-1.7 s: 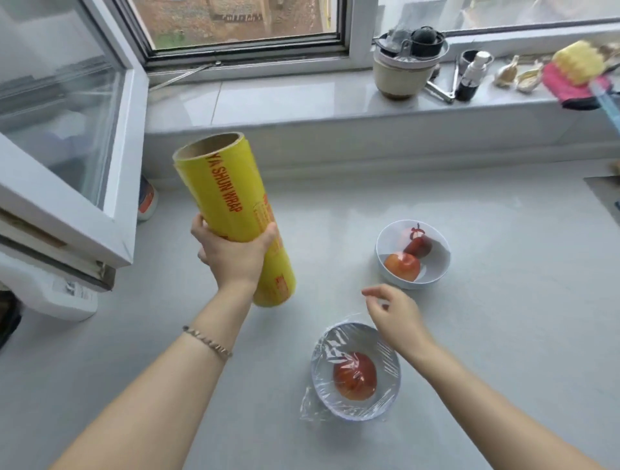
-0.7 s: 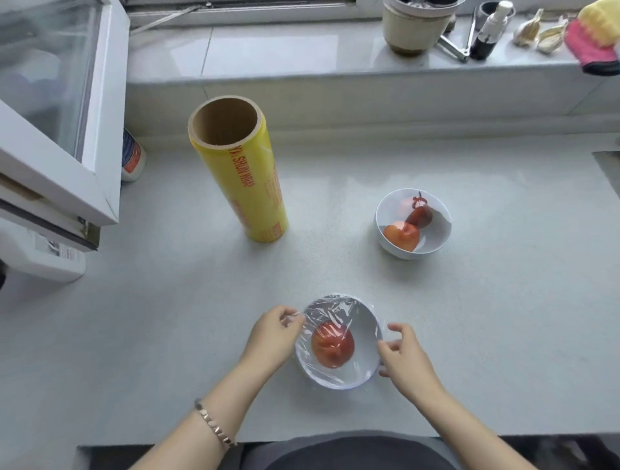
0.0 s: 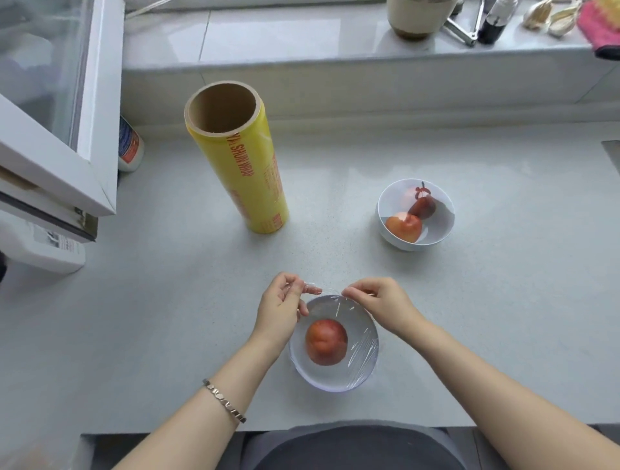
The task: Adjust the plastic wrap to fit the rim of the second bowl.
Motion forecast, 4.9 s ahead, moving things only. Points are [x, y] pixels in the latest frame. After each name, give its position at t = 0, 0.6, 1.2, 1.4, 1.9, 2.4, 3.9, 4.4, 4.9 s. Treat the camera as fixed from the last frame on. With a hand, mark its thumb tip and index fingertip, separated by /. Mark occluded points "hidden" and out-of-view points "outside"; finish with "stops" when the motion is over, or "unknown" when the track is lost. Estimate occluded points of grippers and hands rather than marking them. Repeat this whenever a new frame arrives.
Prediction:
blue-patterned white bowl with one apple: [334, 343] [334, 343] [334, 343] [334, 343] [334, 343] [338, 322] [321, 314] [324, 311] [321, 308]
clear plastic wrap sheet: [334, 334] [334, 318] [333, 311] [333, 310] [335, 321] [341, 317] [327, 310] [335, 309] [329, 305]
left hand: [299, 278]/[302, 288] [308, 277]/[308, 284] [289, 269]/[301, 283] [286, 265]/[298, 279] [296, 294]/[296, 296] [367, 361]/[335, 264] [337, 367]/[331, 266] [343, 358]/[330, 264] [358, 338]/[303, 263]
right hand: [342, 291]/[340, 297] [329, 278]/[338, 279] [335, 257]/[339, 266] [337, 250]/[345, 259] [331, 273]/[347, 280] [357, 276]/[361, 287] [352, 278]/[353, 293] [373, 269]/[374, 278] [366, 273]/[351, 294]

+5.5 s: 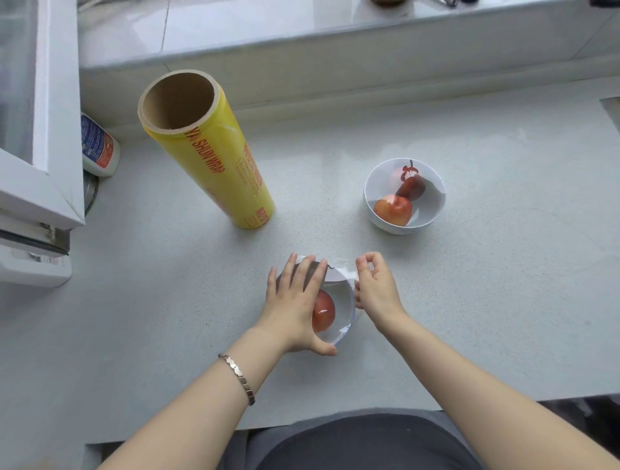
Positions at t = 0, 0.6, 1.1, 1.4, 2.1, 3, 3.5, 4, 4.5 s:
blue-patterned white bowl with one apple: [312, 305] [315, 306] [306, 310] [306, 310] [308, 308] [310, 311] [310, 309] [314, 311] [320, 337]
clear plastic wrap sheet: [322, 299] [324, 302] [314, 309] [315, 310] [319, 304] [320, 308] [324, 303] [319, 305] [324, 330]
left hand: [336, 347]/[322, 255] [346, 341]/[316, 254] [339, 349]/[299, 259] [333, 357]/[314, 259] [336, 349]/[314, 256] [340, 351]/[318, 259] [341, 345]/[313, 257] [293, 263]/[288, 286] [300, 279]/[300, 298]
right hand: [356, 257]/[356, 267] [360, 268]/[358, 277] [343, 275]/[336, 288] [339, 270]/[340, 279] [358, 267]/[359, 269] [358, 274]/[352, 290] [374, 272]/[372, 285] [349, 293]/[342, 308] [358, 326]/[355, 304]

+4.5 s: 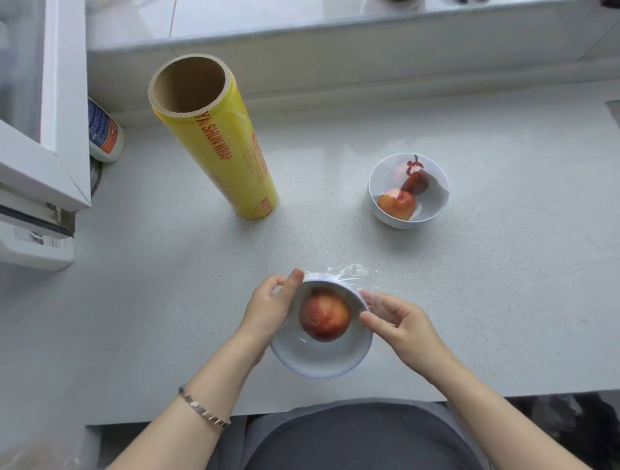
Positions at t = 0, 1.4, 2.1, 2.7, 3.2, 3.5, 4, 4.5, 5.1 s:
blue-patterned white bowl with one apple: [321, 327] [328, 344] [317, 334] [333, 331] [338, 339] [335, 335] [334, 347] [329, 357] [343, 365]
clear plastic wrap sheet: [325, 319] [335, 331] [319, 329] [335, 326] [340, 333] [338, 328] [340, 336] [336, 347] [346, 355]
left hand: [303, 267]/[302, 287] [329, 355]/[324, 290] [305, 332]/[297, 288] [287, 306]/[310, 280] [344, 313]/[346, 289] [335, 327]/[328, 287] [343, 351]/[334, 299] [338, 351]/[338, 300] [345, 360]/[346, 303]
right hand: [359, 316]/[357, 294] [341, 253]/[349, 270] [345, 330]/[318, 290] [369, 359]/[338, 303] [356, 324]/[338, 306] [344, 265]/[353, 294] [344, 267]/[362, 284] [353, 303]/[374, 314] [343, 285]/[340, 296]

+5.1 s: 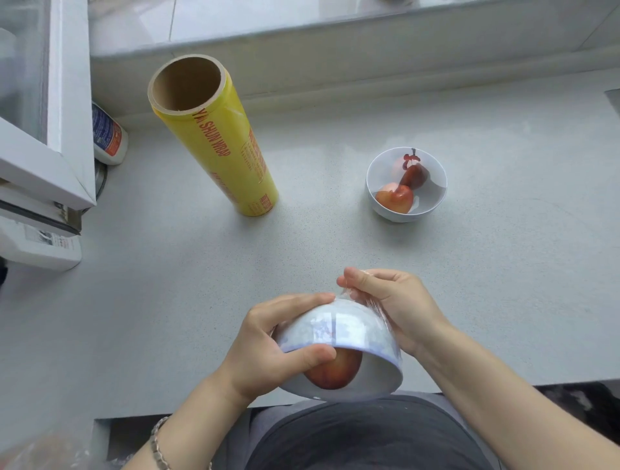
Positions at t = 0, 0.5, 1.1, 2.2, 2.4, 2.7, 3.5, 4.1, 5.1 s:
blue-patterned white bowl with one apple: [338, 349] [327, 347] [323, 345] [326, 319] [327, 332] [317, 338] [318, 350] [318, 341] [316, 341]
clear plastic wrap sheet: [342, 341] [331, 342] [323, 342] [329, 317] [330, 328] [321, 333] [323, 344] [321, 335] [316, 341]
left hand: [340, 343]/[341, 290] [330, 343]/[330, 290] [321, 347]/[314, 291] [286, 291]/[296, 276] [309, 292]/[320, 282] [303, 320]/[301, 288] [330, 343]/[316, 300] [337, 332]/[318, 294] [330, 325]/[315, 292]
right hand: [340, 275]/[338, 286] [336, 297]/[355, 301] [323, 365]/[309, 301] [360, 317]/[343, 278] [343, 321]/[333, 281] [328, 299]/[333, 294] [325, 308]/[343, 324] [312, 277]/[326, 293] [320, 308]/[294, 305]

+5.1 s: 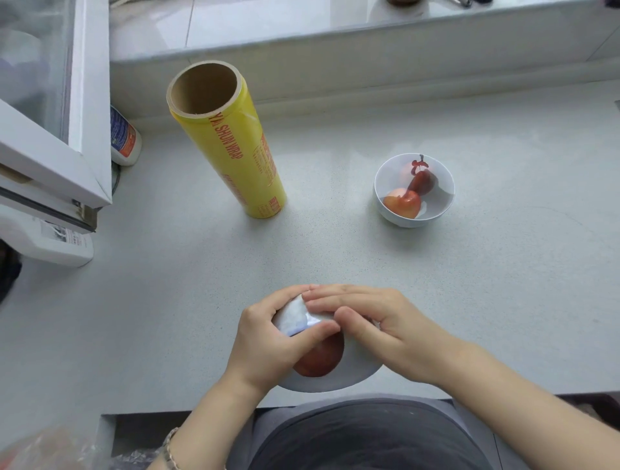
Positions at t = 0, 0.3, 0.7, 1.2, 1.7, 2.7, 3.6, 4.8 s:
blue-patterned white bowl with one apple: [325, 341] [325, 341] [324, 329] [324, 340] [330, 348] [329, 334] [331, 329] [337, 341]
clear plastic wrap sheet: [325, 341] [325, 341] [327, 325] [330, 334] [334, 342] [329, 332] [333, 324] [340, 333]
left hand: [339, 325]/[324, 293] [338, 326]/[320, 290] [316, 315]/[306, 284] [318, 320]/[307, 292] [322, 325]/[321, 301] [317, 309]/[314, 281] [316, 279]/[333, 283] [345, 339]/[334, 293]
right hand: [329, 308]/[303, 305] [314, 302]/[299, 289] [354, 299]/[353, 297] [356, 287]/[362, 300] [334, 285]/[354, 301] [324, 312]/[303, 279] [350, 310]/[338, 278] [331, 270]/[346, 282]

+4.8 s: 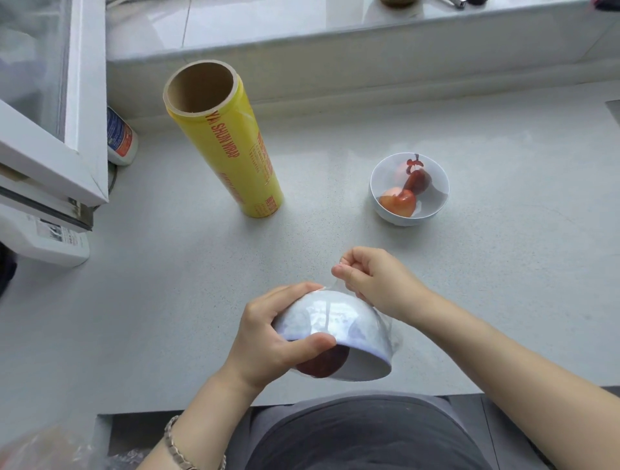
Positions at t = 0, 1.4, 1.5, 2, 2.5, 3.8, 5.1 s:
blue-patterned white bowl with one apple: [332, 335] [328, 341] [326, 340] [334, 314] [332, 334] [332, 339] [318, 316]
clear plastic wrap sheet: [336, 329] [328, 339] [326, 338] [335, 311] [334, 330] [337, 329] [318, 314]
left hand: [340, 333]/[329, 289] [325, 336]/[303, 269] [328, 333]/[303, 267] [293, 278]/[301, 261] [324, 303]/[322, 288] [341, 336]/[333, 292] [312, 308]/[302, 273]
right hand: [327, 267]/[342, 279] [325, 298]/[295, 297] [320, 295]/[288, 298] [352, 306]/[343, 265] [339, 306]/[333, 284] [343, 261]/[346, 277] [308, 318]/[300, 266]

